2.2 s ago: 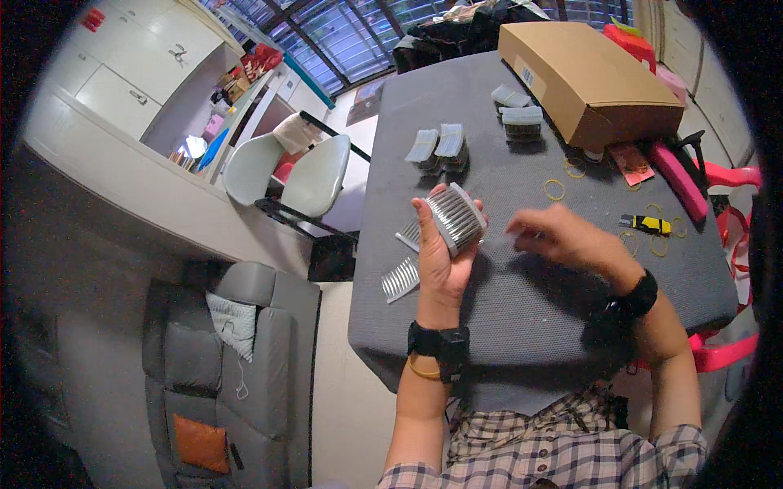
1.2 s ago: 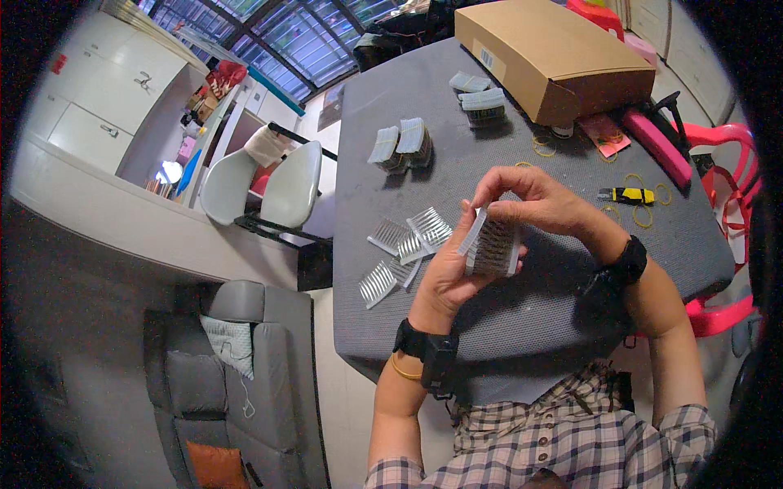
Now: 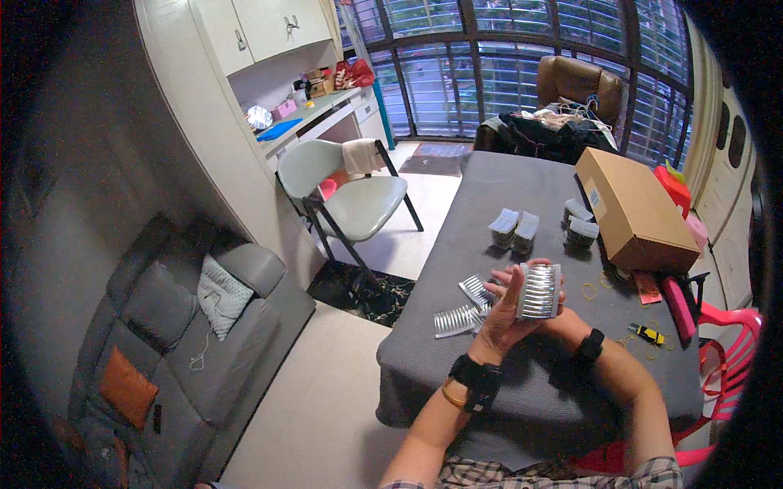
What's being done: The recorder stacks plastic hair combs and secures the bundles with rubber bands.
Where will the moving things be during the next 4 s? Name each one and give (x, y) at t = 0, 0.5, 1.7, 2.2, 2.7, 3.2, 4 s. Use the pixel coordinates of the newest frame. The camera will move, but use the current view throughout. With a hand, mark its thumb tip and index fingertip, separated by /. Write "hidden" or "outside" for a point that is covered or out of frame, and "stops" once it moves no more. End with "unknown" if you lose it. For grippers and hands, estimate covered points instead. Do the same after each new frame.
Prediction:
stack of clear plastic hair combs: (538, 291) (535, 291) (542, 301) (541, 300) (545, 299) (564, 353) (532, 292)
left hand: (510, 266)/(545, 261) (513, 266)/(539, 264) (536, 278)/(544, 280) (538, 276)/(542, 277) (537, 278)/(549, 276) (561, 372)/(585, 344) (518, 267)/(534, 271)
right hand: (498, 296)/(487, 278) (548, 303)/(547, 289) (563, 296)/(561, 281) (556, 300)/(558, 281) (557, 297)/(561, 276) (493, 312)/(494, 287) (589, 288)/(592, 260)

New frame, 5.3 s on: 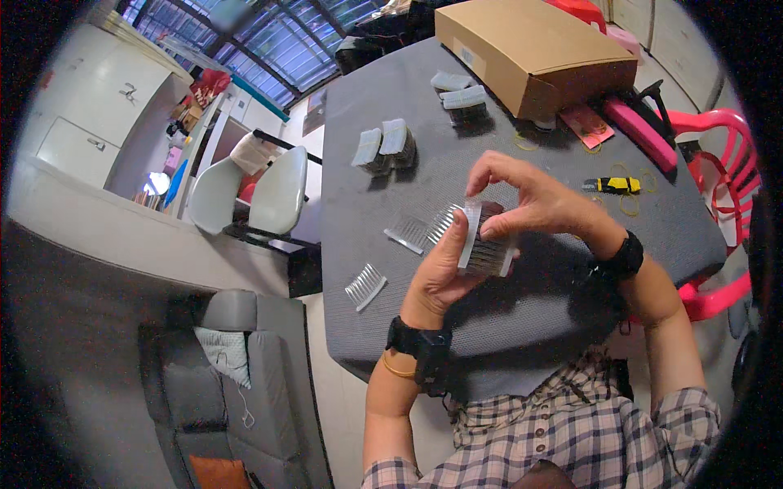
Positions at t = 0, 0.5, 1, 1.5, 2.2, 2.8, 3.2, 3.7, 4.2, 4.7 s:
stack of clear plastic hair combs: (487, 244) (514, 300) (481, 258) (468, 259) (506, 209) (502, 227) (500, 207) (495, 204) stops
clear plastic hair comb: (447, 225) (440, 232) (452, 214) (460, 200) (509, 198) hidden hidden hidden hidden hidden
left hand: (452, 210)/(494, 210) (513, 338)/(544, 296) (476, 267)/(500, 232) (439, 257)/(476, 228) (475, 179)/(501, 185) (524, 230)/(506, 185) (507, 198)/(473, 164) (474, 185)/(466, 173) (474, 189)/(461, 171) (495, 227)/(482, 193)
right hand: (486, 235)/(473, 197) (467, 238)/(451, 202) (473, 233)/(451, 219) (480, 203)/(469, 194) (527, 197)/(517, 192) (520, 239)/(497, 176) (515, 231)/(497, 187) (499, 178)/(488, 162) (499, 181)/(491, 187) (497, 182)/(490, 189)

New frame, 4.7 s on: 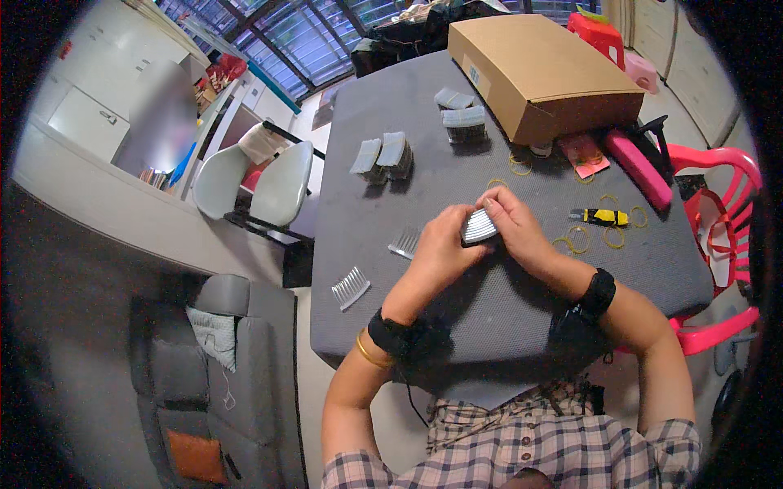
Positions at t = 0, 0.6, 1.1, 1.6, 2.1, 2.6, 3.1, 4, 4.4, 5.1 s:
stack of clear plastic hair combs: (480, 227) (487, 222) (486, 234) (487, 235) (487, 236) (491, 238) (492, 238) (493, 242) (471, 221) (452, 188)
yellow rubber band: (497, 186) (497, 186) (497, 186) (497, 186) (497, 186) (497, 186) (497, 186) (497, 186) (497, 186) (518, 168)
right hand: (487, 201)/(481, 207) (522, 206)/(506, 180) (513, 231)/(492, 212) (509, 224)/(492, 210) (513, 230)/(493, 212) (513, 227)/(496, 212) (511, 226)/(495, 212) (509, 219)/(495, 214) (525, 182)/(523, 170) (519, 176)/(527, 183)

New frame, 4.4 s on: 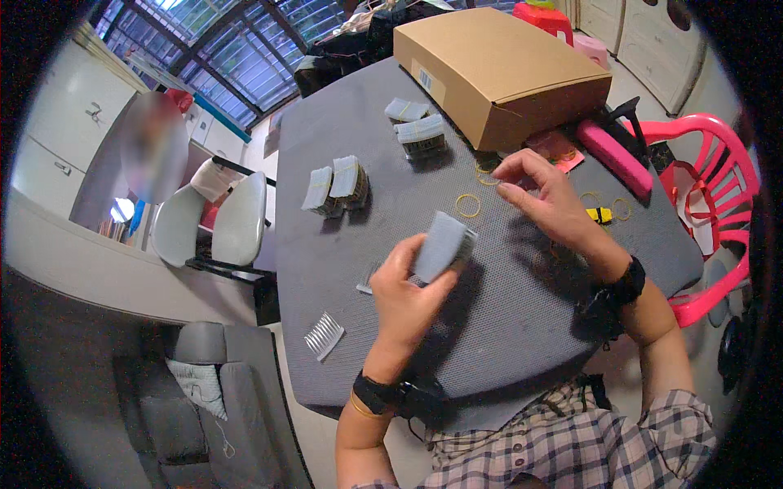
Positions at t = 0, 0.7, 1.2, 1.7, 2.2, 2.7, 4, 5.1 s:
stack of clear plastic hair combs: (444, 248) (418, 215) (446, 225) (444, 227) (459, 234) (480, 246) (433, 224) (456, 230)
yellow rubber band: (467, 205) (492, 180) (495, 181) (489, 189) (489, 219) hidden hidden (462, 244)
left hand: (451, 266)/(430, 241) (406, 227)/(409, 210) (458, 245)/(437, 218) (451, 248)/(432, 219) (453, 257)/(443, 225) (468, 268)/(467, 230) (457, 243)/(406, 231) (433, 244)/(456, 227)
right hand: (500, 195)/(495, 181) (492, 189)/(501, 194) (513, 169)/(516, 181) (508, 182)/(486, 181) (499, 240)/(482, 177) (493, 273)/(475, 215) (489, 226)/(451, 217) (490, 189)/(459, 212)

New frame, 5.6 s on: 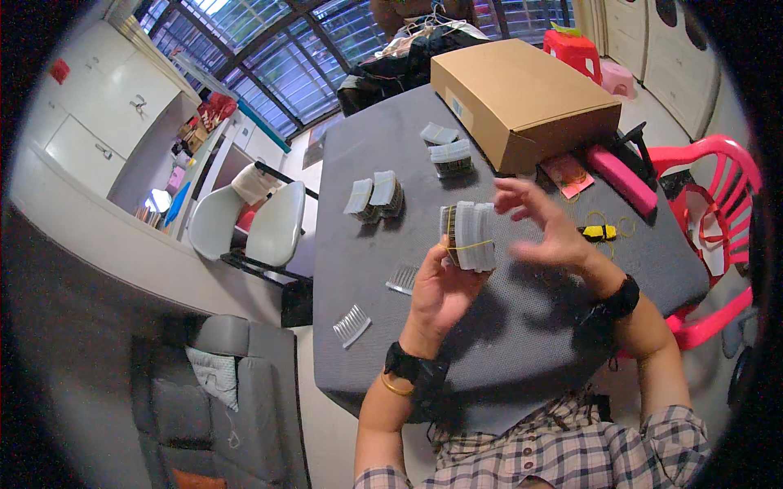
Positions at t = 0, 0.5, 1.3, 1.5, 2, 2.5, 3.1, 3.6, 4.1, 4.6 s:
stack of clear plastic hair combs: (467, 236) (492, 261) (487, 267) stops
yellow rubber band: (470, 246) (491, 269) (486, 272) stops
left hand: (442, 243)/(466, 224) (465, 246)/(492, 225) (485, 247)/(488, 231) (481, 245)/(485, 231) (488, 254)/(478, 224) (481, 246)/(487, 231) stops
right hand: (507, 246)/(499, 187) (500, 306)/(487, 209) (492, 307)/(474, 219) (497, 297)/(478, 214) (500, 287)/(482, 221) (509, 292)/(481, 219) (510, 283)/(482, 217) (511, 284)/(481, 227) stops

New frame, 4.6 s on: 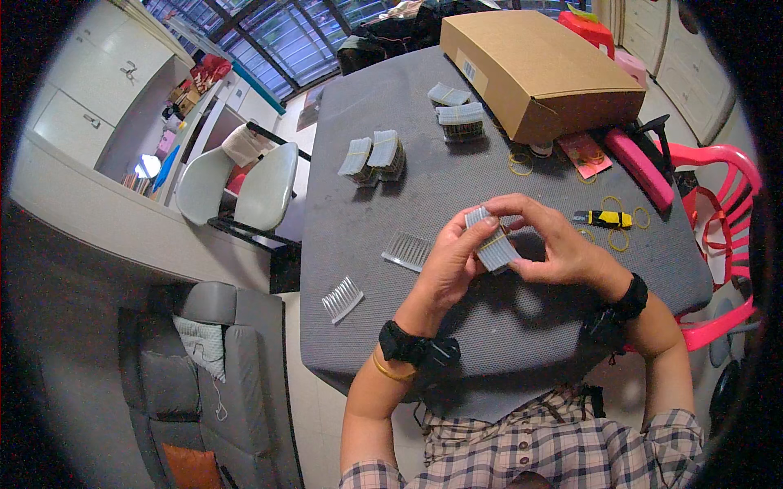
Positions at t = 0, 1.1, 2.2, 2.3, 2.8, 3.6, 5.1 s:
stack of clear plastic hair combs: (491, 240) (493, 241) (494, 289) (490, 288) (711, 212) hidden hidden
left hand: (490, 219)/(492, 208) (490, 222)/(492, 210) (506, 278)/(490, 210) (509, 269)/(490, 203) (586, 354)/(619, 296) (571, 342)/(601, 314) (601, 334)/(639, 293)
right hand: (518, 265)/(492, 207) (513, 268)/(494, 210) (499, 295)/(469, 257) (508, 288)/(491, 258) (714, 222)/(720, 215) (688, 250)/(693, 248) (684, 144)/(673, 109)

